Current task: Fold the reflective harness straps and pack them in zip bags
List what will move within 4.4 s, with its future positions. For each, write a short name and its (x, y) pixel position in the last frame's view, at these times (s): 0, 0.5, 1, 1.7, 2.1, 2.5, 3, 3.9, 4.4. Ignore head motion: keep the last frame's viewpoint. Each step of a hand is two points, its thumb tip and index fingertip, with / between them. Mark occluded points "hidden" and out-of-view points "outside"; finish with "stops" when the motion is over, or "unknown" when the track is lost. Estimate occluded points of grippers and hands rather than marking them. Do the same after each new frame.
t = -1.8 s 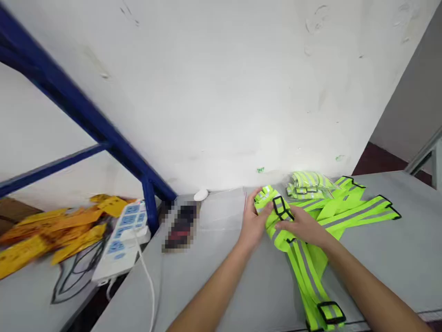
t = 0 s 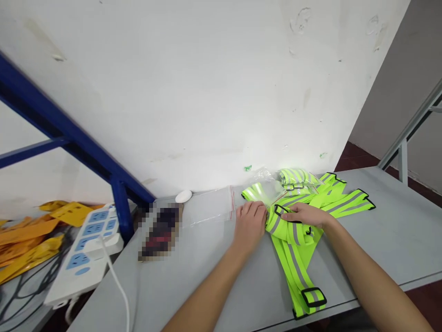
folded neon reflective harness: (290, 226) (291, 223) (288, 230) (277, 233) (278, 232) (281, 226) (280, 216) (274, 212) (274, 208)
clear zip bag: (262, 185) (259, 186) (262, 194) (257, 188) (256, 193) (257, 192) (258, 187) (251, 190) (258, 187)
left hand: (263, 212)/(267, 213) (267, 215)/(274, 207) (267, 216)/(271, 214) (265, 219)/(268, 216) (258, 208)/(262, 208) (260, 208)/(261, 206) (255, 204)/(257, 205) (269, 214)/(272, 215) (270, 215)/(272, 219)
right hand: (281, 218)/(299, 217) (286, 215)/(301, 216) (281, 225)/(297, 225) (275, 231)/(285, 236) (273, 231)/(287, 235) (276, 220)/(288, 227) (275, 206)/(288, 216) (273, 207)/(284, 216) (277, 200)/(286, 212)

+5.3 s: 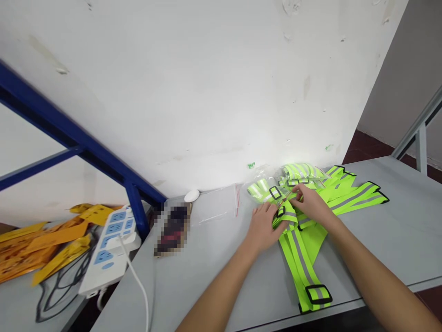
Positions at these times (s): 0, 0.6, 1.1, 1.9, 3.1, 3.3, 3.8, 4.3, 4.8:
folded neon reflective harness: (280, 205) (272, 201) stops
left hand: (285, 221)/(281, 215) (269, 215)/(273, 206) (277, 220)/(276, 205) (285, 218)/(284, 197) (276, 210)/(269, 206) (278, 210)/(277, 210) (284, 219)/(279, 207) (284, 219)/(278, 202) (283, 217)/(278, 199)
right hand: (290, 198)/(292, 195) (284, 203)/(292, 212) (285, 202)/(290, 207) (286, 203)/(293, 213) (281, 204)/(284, 210) (284, 205)/(284, 212) (282, 212)/(283, 212) (280, 220)/(278, 208) (284, 203)/(290, 209)

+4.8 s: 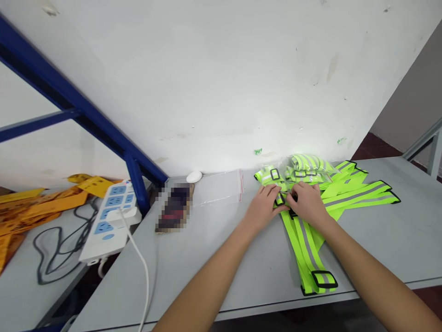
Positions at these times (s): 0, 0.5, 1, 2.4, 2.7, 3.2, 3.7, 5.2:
clear zip bag: (274, 178) (273, 181) (273, 181) (271, 183) (276, 182) (275, 187) (276, 189) (272, 187)
left hand: (288, 207)/(283, 189) (267, 200)/(272, 193) (264, 202)/(267, 194) (272, 203)/(273, 190) (271, 199)/(265, 207) (279, 198)/(272, 216) (286, 209)/(281, 219) (280, 203)/(274, 213)
right hand: (290, 193)/(295, 200) (283, 201)/(288, 209) (282, 199)/(287, 209) (281, 198)/(287, 206) (288, 191)/(294, 200) (293, 188)/(295, 188) (301, 200)/(294, 200) (280, 209)/(276, 189)

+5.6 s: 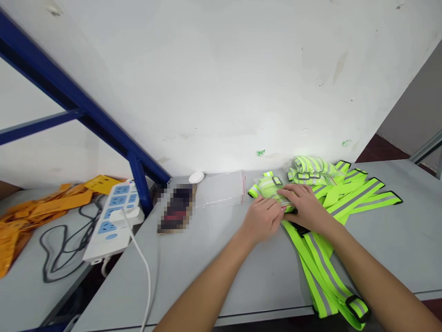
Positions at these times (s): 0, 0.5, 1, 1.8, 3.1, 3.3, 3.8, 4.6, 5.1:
folded neon reflective harness: (274, 192) (270, 194) (281, 203) (280, 205) (275, 209) (277, 211) (273, 213) (277, 215) (287, 212)
clear zip bag: (274, 190) (271, 194) (283, 203) (280, 206) (276, 212) (277, 215) (273, 216) (278, 215) (288, 210)
left hand: (284, 209)/(278, 219) (299, 230)/(289, 229) (278, 216)/(279, 186) (285, 227)/(285, 205) (275, 207)/(267, 217) (279, 205)/(271, 214) (281, 212)/(279, 215) (289, 193)/(282, 199) (298, 187)/(292, 186)
right hand: (285, 211)/(278, 193) (293, 197)/(282, 190) (289, 191)/(291, 193) (272, 214)/(275, 191) (280, 217)/(293, 212) (286, 215)/(291, 220) (286, 211)/(287, 213) (297, 212)/(299, 216) (322, 191)/(316, 194)

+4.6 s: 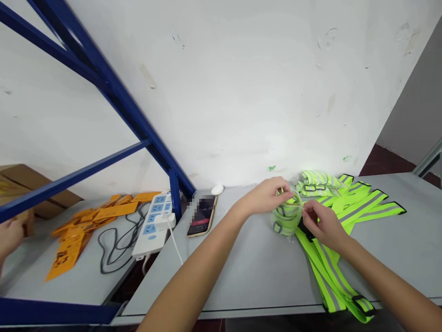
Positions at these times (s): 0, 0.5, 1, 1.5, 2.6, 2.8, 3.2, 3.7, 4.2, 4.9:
folded neon reflective harness: (287, 215) (295, 213) (309, 210) (304, 210) (305, 213) (305, 213) (304, 214) (304, 212) (298, 220) (300, 219)
clear zip bag: (287, 215) (295, 211) (310, 208) (306, 208) (306, 211) (307, 212) (306, 212) (306, 211) (302, 220) (303, 219)
left hand: (294, 196)/(290, 201) (303, 193)/(298, 192) (311, 226)/(301, 198) (308, 227)/(298, 198) (310, 227)/(301, 202) (312, 227)/(300, 200) (312, 232)/(299, 199) (309, 228)/(300, 200) (313, 235)/(305, 204) (311, 233)/(306, 204)
right hand: (303, 213)/(304, 217) (321, 194)/(318, 198) (319, 199)/(322, 208) (312, 205)/(317, 215) (312, 203)/(315, 214) (306, 207)/(312, 216) (309, 214)/(319, 214) (310, 201)/(309, 207) (304, 219)/(314, 227) (317, 212)/(306, 207)

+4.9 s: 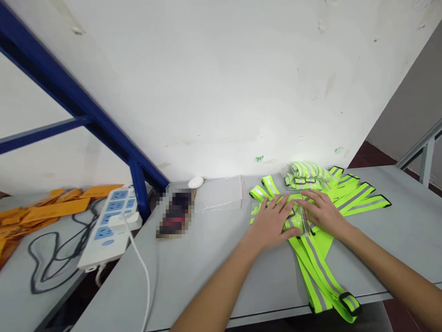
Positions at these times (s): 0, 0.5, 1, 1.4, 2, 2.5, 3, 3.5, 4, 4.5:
folded neon reflective harness: (290, 217) (280, 205) (259, 204) (264, 202) (262, 202) (264, 203) (266, 205) (267, 206) (268, 206) (266, 212)
clear zip bag: (293, 217) (281, 203) (259, 202) (263, 200) (261, 200) (263, 201) (266, 204) (266, 204) (268, 205) (266, 213)
left hand: (302, 232)/(296, 200) (282, 216)/(283, 206) (235, 193)/(241, 188) (262, 195)/(265, 189) (262, 196)/(261, 197) (262, 197)/(257, 191) (267, 201)/(258, 207) (269, 209)/(260, 206) (251, 195)/(246, 199) (247, 200)/(245, 202)
right hand: (308, 208)/(296, 203) (295, 197)/(291, 199) (274, 182)/(274, 187) (271, 179)/(271, 183) (267, 180)/(269, 186) (274, 182)/(275, 187) (278, 194)/(277, 198) (280, 196)/(280, 199) (286, 190)/(286, 195) (285, 193)/(284, 196)

